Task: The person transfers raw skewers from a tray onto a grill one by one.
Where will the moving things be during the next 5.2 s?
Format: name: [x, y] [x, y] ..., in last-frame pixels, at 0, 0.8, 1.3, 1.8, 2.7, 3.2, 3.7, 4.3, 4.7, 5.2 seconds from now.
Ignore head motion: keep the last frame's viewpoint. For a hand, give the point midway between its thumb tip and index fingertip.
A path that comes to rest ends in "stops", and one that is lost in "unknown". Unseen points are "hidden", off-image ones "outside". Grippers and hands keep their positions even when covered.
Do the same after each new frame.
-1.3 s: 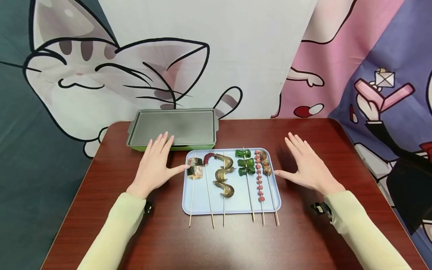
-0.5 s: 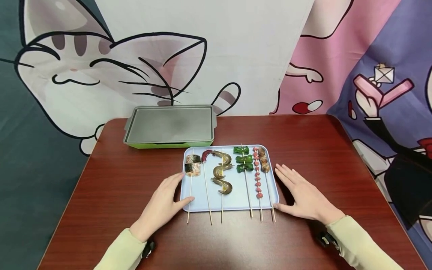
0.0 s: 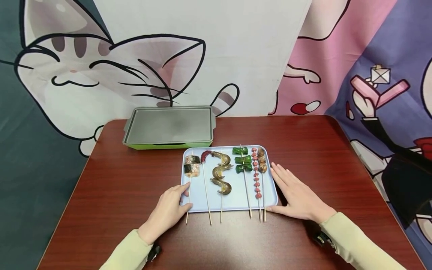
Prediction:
fish piece skewer: [191, 173] [190, 173] [191, 173] [187, 164] [141, 122] [138, 127] stops
left hand: [190, 195] [187, 197] [186, 197] [179, 193] [137, 143] [134, 145] [132, 144] [140, 136] [156, 146] [180, 171]

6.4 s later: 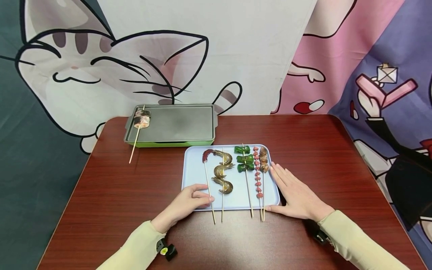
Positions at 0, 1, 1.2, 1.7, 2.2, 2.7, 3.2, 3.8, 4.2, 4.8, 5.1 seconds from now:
curved red octopus tentacle skewer: [208, 178] [204, 177] [201, 177] [198, 177] [198, 173] [185, 150] [160, 127] [149, 130] stops
left hand: [209, 193] [205, 194] [204, 193] [199, 196] [195, 194] [184, 175] [160, 145] [147, 142] [145, 142] [146, 134] [155, 136]

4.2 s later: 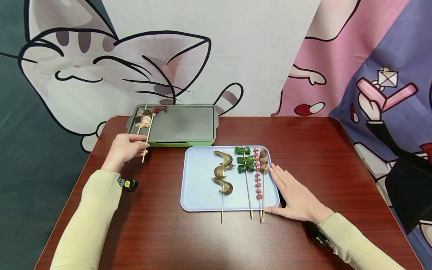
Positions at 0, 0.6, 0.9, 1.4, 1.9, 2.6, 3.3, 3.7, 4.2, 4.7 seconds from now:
left hand: [145, 141] [147, 134] [156, 136] [168, 146] [179, 157] [205, 189] [223, 203] [226, 205] [223, 205] [220, 201]

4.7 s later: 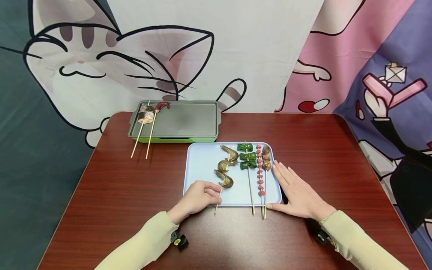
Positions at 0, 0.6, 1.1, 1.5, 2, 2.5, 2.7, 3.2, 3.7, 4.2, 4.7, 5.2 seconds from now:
shrimp skewer: [226, 170] [223, 169] [223, 165] [216, 153] [188, 130] [175, 123] [173, 122] stops
left hand: [221, 197] [217, 196] [214, 194] [206, 183] [183, 158] [174, 146] [172, 145] [170, 144] [169, 144] [164, 138] [182, 140] [208, 155]

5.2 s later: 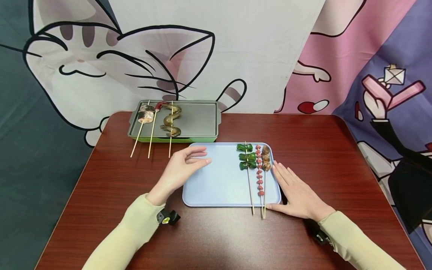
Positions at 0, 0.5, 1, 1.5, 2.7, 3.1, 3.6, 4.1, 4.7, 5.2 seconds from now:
green pepper skewer: [248, 164] [248, 164] [248, 164] [248, 163] [238, 147] [228, 135] [209, 118] [193, 114] [191, 119] [186, 118]
left hand: [208, 155] [236, 174] [254, 187] [254, 191] [241, 179] [231, 169] [209, 151] [191, 142] [187, 141] [182, 140]

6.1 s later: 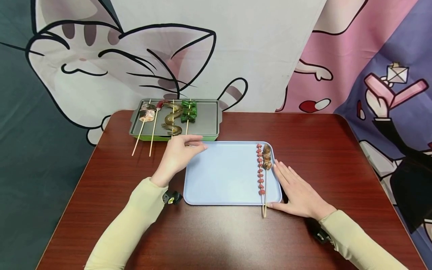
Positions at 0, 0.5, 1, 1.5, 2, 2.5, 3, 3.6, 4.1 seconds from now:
red meat cube skewer: [261, 173] [261, 173] [261, 173] [261, 173] [260, 173] [259, 173] [260, 166] [259, 158] [247, 145]
left hand: [204, 143] [226, 166] [251, 194] [264, 208] [265, 207] [262, 203] [260, 201] [255, 194] [244, 180]

